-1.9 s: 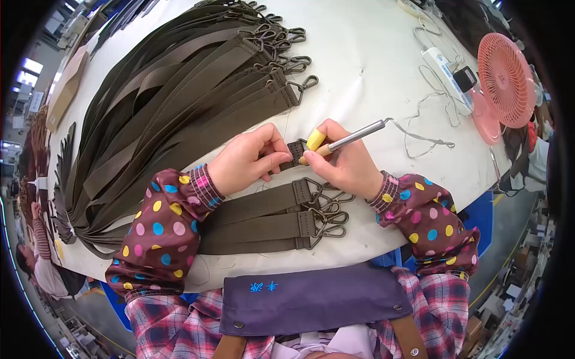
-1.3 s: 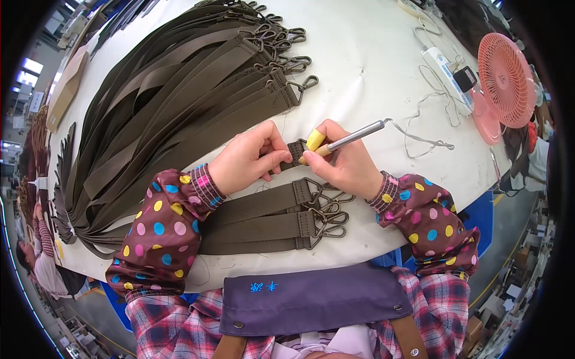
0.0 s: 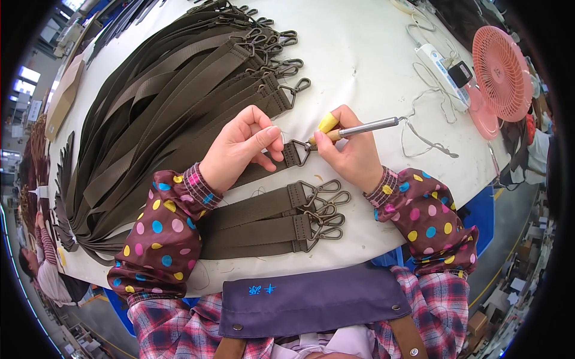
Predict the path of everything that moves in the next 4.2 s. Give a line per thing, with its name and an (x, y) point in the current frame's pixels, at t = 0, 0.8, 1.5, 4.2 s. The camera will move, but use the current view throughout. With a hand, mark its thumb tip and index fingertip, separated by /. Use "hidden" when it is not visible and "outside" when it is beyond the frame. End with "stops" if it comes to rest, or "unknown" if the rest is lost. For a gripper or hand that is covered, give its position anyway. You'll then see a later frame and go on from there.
corded metal heat pen: (357, 130) (361, 128) (361, 128) (341, 135)
olive strap with metal hook: (256, 168) (278, 164) (264, 164) (261, 173)
left hand: (275, 127)/(269, 132) (290, 140)/(285, 137) (263, 147)/(266, 133) (284, 157)/(284, 152)
right hand: (315, 135)/(325, 128) (320, 130)/(329, 125) (320, 134)/(327, 126) (302, 152)/(313, 141)

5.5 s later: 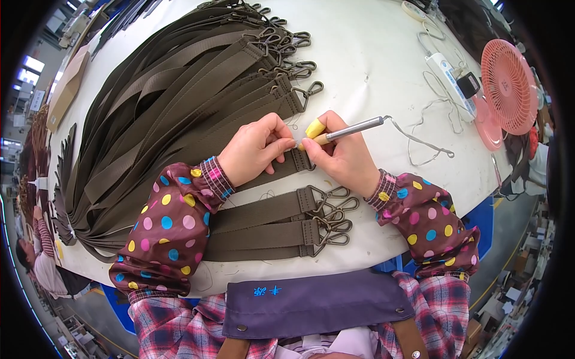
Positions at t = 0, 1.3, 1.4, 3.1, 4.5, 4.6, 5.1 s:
corded metal heat pen: (346, 132) (355, 129) (358, 127) hidden (357, 144) (361, 154) (364, 143)
olive strap with metal hook: (270, 172) (274, 169) (274, 169) (270, 171) (231, 182) (235, 181) (310, 156)
left hand: (292, 142)/(284, 143) (293, 146)/(289, 135) (293, 151)/(294, 139) (291, 134)/(288, 136) (214, 198)/(206, 181) (214, 199)/(209, 181) (313, 165)/(318, 141)
right hand: (303, 143)/(315, 136) (314, 136)/(323, 131) (320, 130)/(328, 126) unknown

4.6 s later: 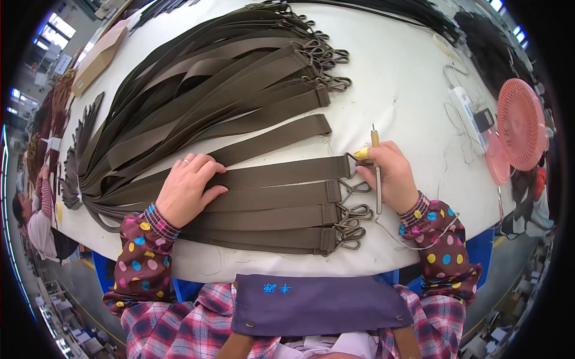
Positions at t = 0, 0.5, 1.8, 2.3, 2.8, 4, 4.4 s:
corded metal heat pen: (377, 171) (381, 162) (376, 169) (391, 155) (385, 158) stops
olive strap with metal hook: (252, 176) (328, 164) (262, 171) (332, 169) (332, 169) (285, 179) (285, 177)
left hand: (225, 190)/(224, 170) (330, 174)/(339, 152) (335, 179)/(334, 174) (326, 167)/(318, 163) (326, 167)/(318, 163) (320, 172)/(327, 163) (329, 170)/(330, 164)
right hand: (362, 166)/(365, 154) (366, 159)/(367, 142) (365, 163)/(366, 149) (351, 164)/(361, 160) (344, 169)/(357, 164) stops

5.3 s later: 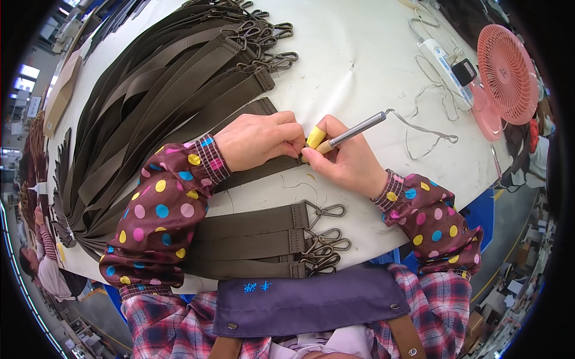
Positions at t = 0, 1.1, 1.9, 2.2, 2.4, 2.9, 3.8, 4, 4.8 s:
corded metal heat pen: (349, 134) (350, 125) (348, 123) (347, 124) (346, 124) (344, 124) (368, 124) (372, 135) (351, 139)
olive strap with metal hook: (247, 175) hidden (289, 160) (276, 166) (277, 166) (276, 165) (270, 163) (291, 150) (289, 156)
right hand: (306, 153)/(316, 145) (304, 139)/(317, 130) (301, 137)/(314, 131) (301, 138)/(314, 132) (300, 138)/(314, 131) (299, 139)/(313, 132) (317, 132)/(329, 125) (318, 144)/(332, 134) (305, 157)/(316, 146)

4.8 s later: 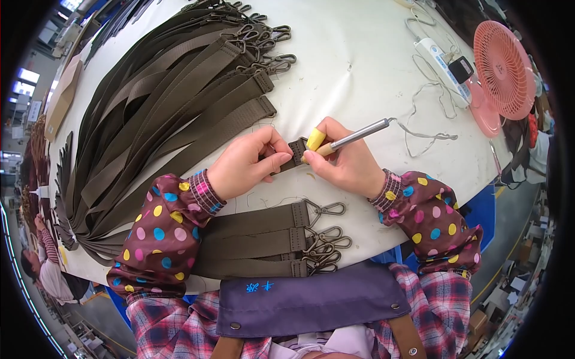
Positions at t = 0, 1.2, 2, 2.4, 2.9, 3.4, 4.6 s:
corded metal heat pen: (350, 138) (353, 119) (343, 123) (356, 131) (350, 134) stops
olive strap with metal hook: (289, 157) (285, 159) (283, 160) (285, 157) (263, 173) stops
left hand: (284, 158)/(282, 154) (288, 151)/(282, 143) (288, 143)/(283, 142) (281, 162)/(283, 146) (292, 158)/(291, 151) (292, 155)/(289, 148) (286, 144)/(276, 137)
right hand: (306, 157)/(315, 146) (308, 131)/(318, 127) (301, 136)/(314, 127) (309, 145)/(320, 138) (308, 154)/(317, 145) (306, 154)/(316, 145) (304, 140)/(311, 130)

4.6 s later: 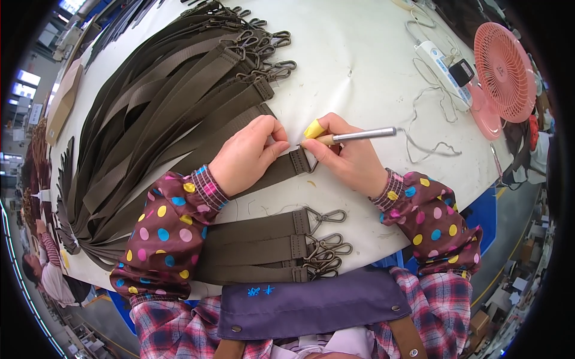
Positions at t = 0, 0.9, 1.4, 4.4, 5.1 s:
corded metal heat pen: (352, 136) (359, 171) (337, 143) (345, 131) (340, 134)
olive strap with metal hook: (265, 175) (237, 241) stops
olive strap with metal hook: (196, 159) (173, 170) (257, 160) (280, 163) (243, 182)
left hand: (288, 151)/(279, 144) (251, 132)/(252, 115) (269, 163)/(259, 143) (267, 189)/(272, 177) (288, 160)/(284, 154)
right hand: (306, 147)/(313, 137) (332, 166)/(324, 159) (300, 144)/(294, 126) (301, 151)/(314, 142) (298, 155)/(312, 147)

